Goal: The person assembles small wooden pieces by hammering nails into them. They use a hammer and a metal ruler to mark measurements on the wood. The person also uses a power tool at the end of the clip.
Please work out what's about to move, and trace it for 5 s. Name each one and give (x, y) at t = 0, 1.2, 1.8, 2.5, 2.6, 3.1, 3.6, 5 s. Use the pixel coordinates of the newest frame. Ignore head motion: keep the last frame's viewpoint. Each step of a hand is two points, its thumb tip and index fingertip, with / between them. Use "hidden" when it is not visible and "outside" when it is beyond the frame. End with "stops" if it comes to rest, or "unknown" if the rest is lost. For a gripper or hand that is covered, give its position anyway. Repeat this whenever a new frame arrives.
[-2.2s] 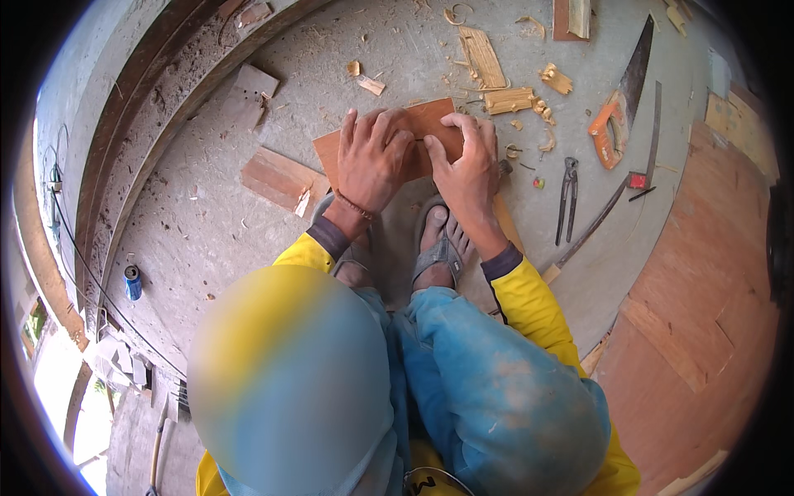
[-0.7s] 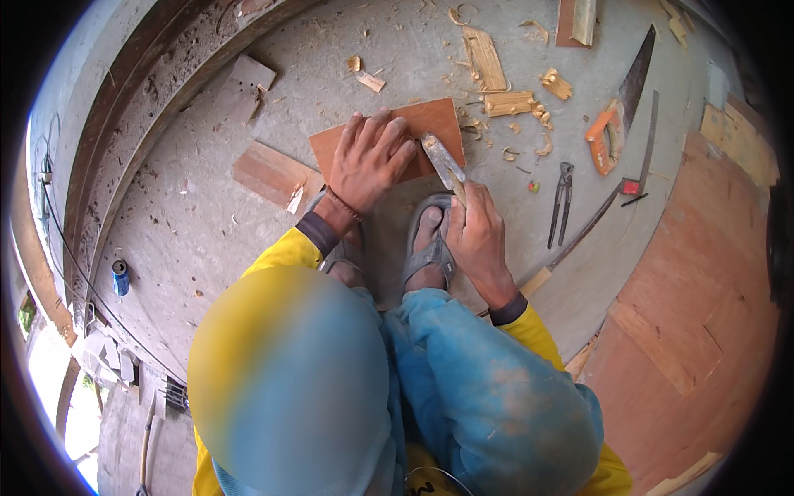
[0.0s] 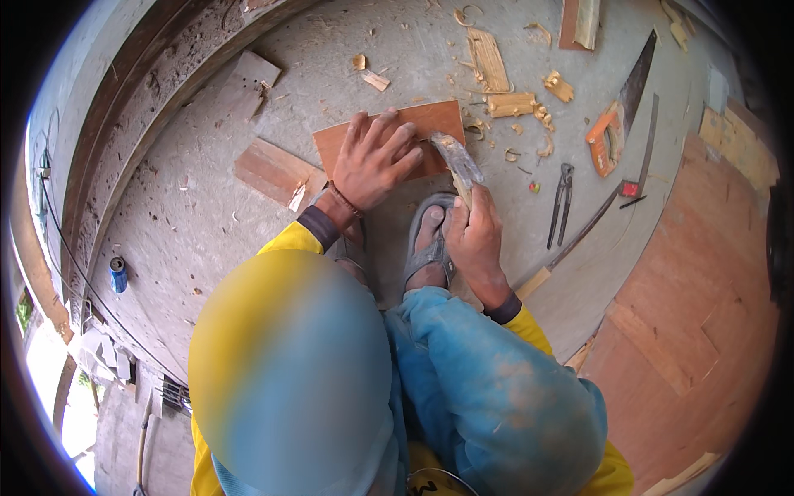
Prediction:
claw hammer with wooden handle: (465, 188) (467, 196) (463, 194) (463, 183) (471, 184) (485, 196) (496, 198) (515, 248)
left hand: (401, 164)/(415, 147) (404, 164)/(417, 145) (406, 165)/(419, 147) (405, 163)/(419, 145) (406, 163)/(419, 146) (405, 163)/(417, 144) (404, 161)/(416, 143) (399, 155)/(413, 130)
right hand: (457, 200)/(466, 179) (458, 210)/(466, 187) (455, 208)/(463, 184) (458, 195)/(464, 177) (463, 198)/(468, 179) (467, 199)/(472, 177) (478, 205)/(481, 183) (435, 148)/(427, 130)

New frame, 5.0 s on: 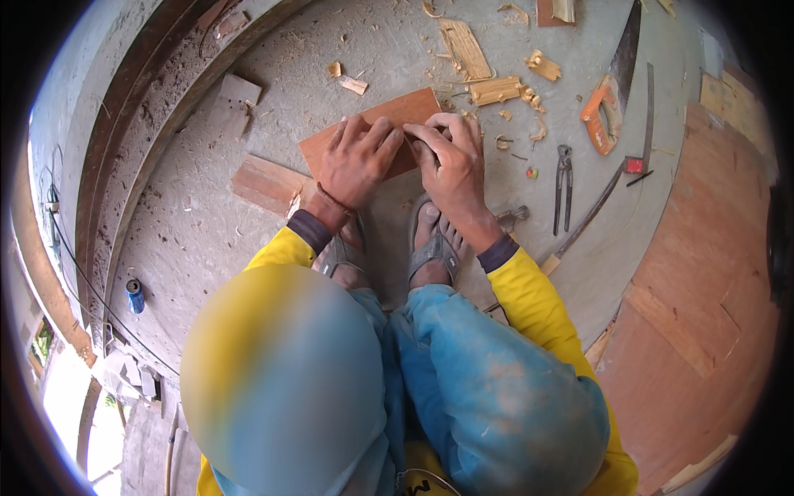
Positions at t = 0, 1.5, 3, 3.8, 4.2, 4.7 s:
claw hammer with wooden handle: (514, 238) (451, 161) (514, 235) (514, 235) (513, 234) (494, 214)
left hand: (387, 155)/(398, 129) (392, 158)/(401, 137) (386, 138)/(392, 126) (390, 152)/(398, 135) stops
right hand: (423, 144)/(411, 127) (453, 172)/(455, 150) (438, 145)/(441, 140) (438, 156)/(445, 148) (507, 231)/(527, 215) (483, 223)/(493, 202)

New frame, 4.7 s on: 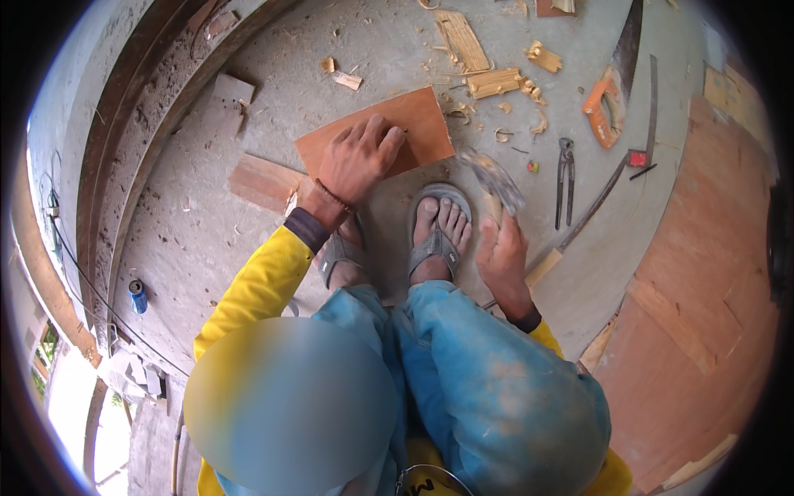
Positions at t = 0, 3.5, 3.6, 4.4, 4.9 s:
rectangular reddish plywood piece: (375, 140) (391, 124) (393, 126) (368, 146) (345, 153)
claw hammer with wooden handle: (496, 211) (520, 243) stops
left hand: (389, 148)/(398, 131) (371, 123)/(387, 112) (374, 128)/(382, 117) (290, 170)/(275, 155) (326, 147)/(283, 123)
right hand: (486, 219)/(496, 198) (422, 125)/(407, 97) (425, 127)/(401, 104) (421, 187)/(424, 171) (582, 246)/(589, 244)

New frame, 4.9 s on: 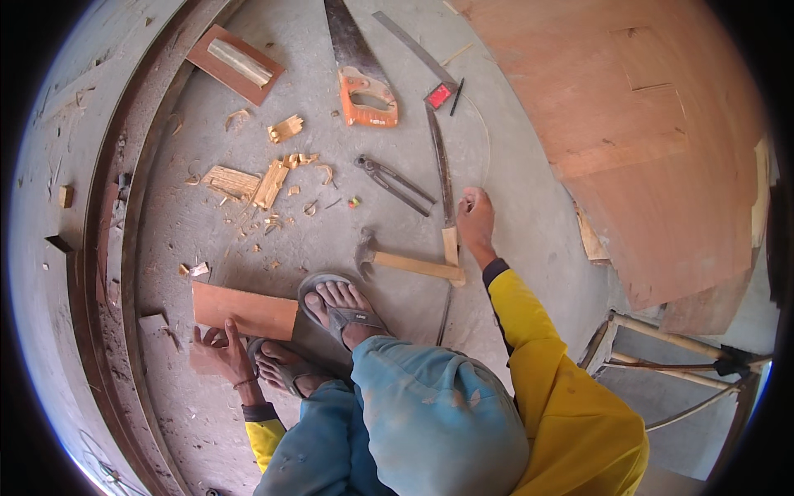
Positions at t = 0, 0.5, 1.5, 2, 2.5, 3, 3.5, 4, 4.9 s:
rectangular reddish plywood piece: (243, 311) (240, 304) (228, 298) (236, 288) stops
metal try square with red handle: (424, 57) (422, 56) (231, 300) (224, 281) stops
left hand: (227, 319)/(195, 324) (208, 313)/(199, 308) (192, 288)/(168, 282) (188, 279)/(185, 281) (183, 282)/(189, 286) (181, 284)/(183, 289) (182, 280)/(191, 297) (186, 279)/(192, 293) (186, 275)/(192, 287)
right hand: (461, 198)/(466, 190) (437, 84)/(453, 77) (294, 297)/(298, 289) (295, 284)/(297, 267) (297, 285)/(292, 269) stops

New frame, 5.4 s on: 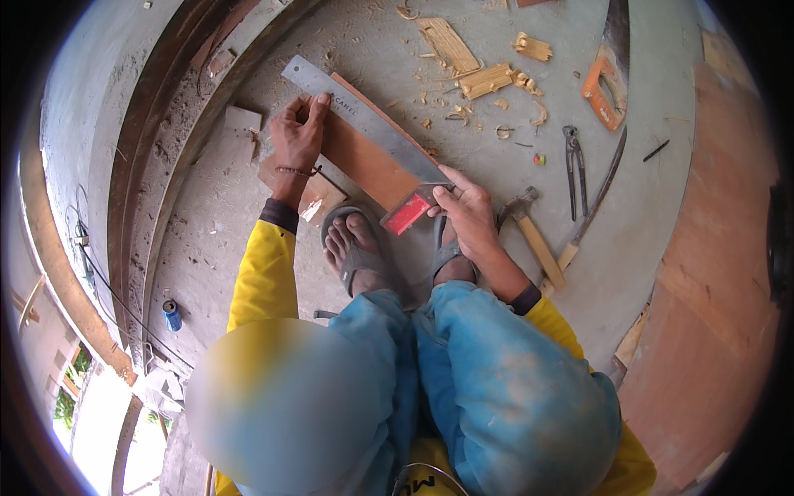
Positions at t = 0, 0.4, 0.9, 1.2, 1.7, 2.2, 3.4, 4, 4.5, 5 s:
rectangular reddish plywood piece: (372, 146) (354, 153) (373, 152) (377, 149) (379, 145) (378, 143) (377, 145) (377, 144) (369, 130) (398, 112)
metal try square with red handle: (381, 130) (364, 140) (378, 132) (383, 129) (384, 124) (382, 122) (386, 126) (386, 126) (431, 109) (512, 98)
black pencil: (656, 150) (656, 150) (668, 158) (575, 109) (362, 86) (364, 89) (359, 90) (507, 196) (515, 174) (537, 201)
left hand: (324, 94)/(320, 106) (306, 98)/(308, 115) (329, 100)/(319, 122) (335, 96)/(326, 115) (338, 94)/(327, 112) (337, 93)/(330, 111) (335, 94)/(327, 107) (334, 96)/(328, 109) (303, 134)/(310, 137) (386, 171)/(389, 172)
right hand: (434, 188)/(437, 166) (604, 148)/(606, 143) (656, 148)/(664, 148) (560, 124)/(567, 98) (381, 68)/(358, 81) (380, 75)/(362, 87) (368, 82)/(355, 88) (503, 190)/(498, 191) (503, 171)/(515, 175) (524, 180)/(532, 185)

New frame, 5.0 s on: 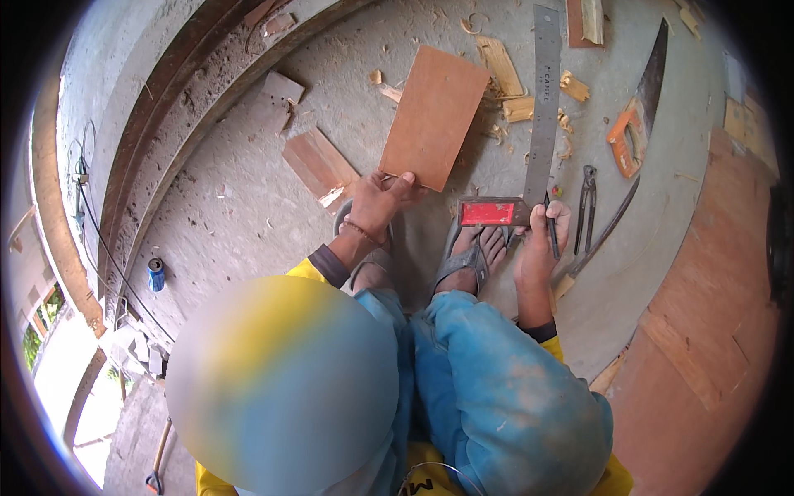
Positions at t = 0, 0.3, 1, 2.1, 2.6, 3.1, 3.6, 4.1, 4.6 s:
rectangular reddish plywood piece: (433, 118) (433, 118) (413, 121) (417, 128) (413, 130) (418, 132) stops
metal try square with red handle: (543, 128) (530, 129) (425, 123) (422, 119) (419, 121) (427, 120) stops
black pencil: (551, 227) (540, 232) (496, 198) (508, 184) stops
left hand: (411, 171)/(411, 174) (391, 120)/(352, 104) (386, 102)/(343, 68) (371, 79)/(371, 71) (358, 87)/(359, 77) (382, 82)/(369, 83) (382, 82)/(364, 89) (381, 79)/(368, 86) (387, 78)/(369, 83)
right hand: (540, 206)/(546, 213) (529, 210)/(536, 217) (481, 192)/(491, 199) (491, 175)/(504, 182) stops

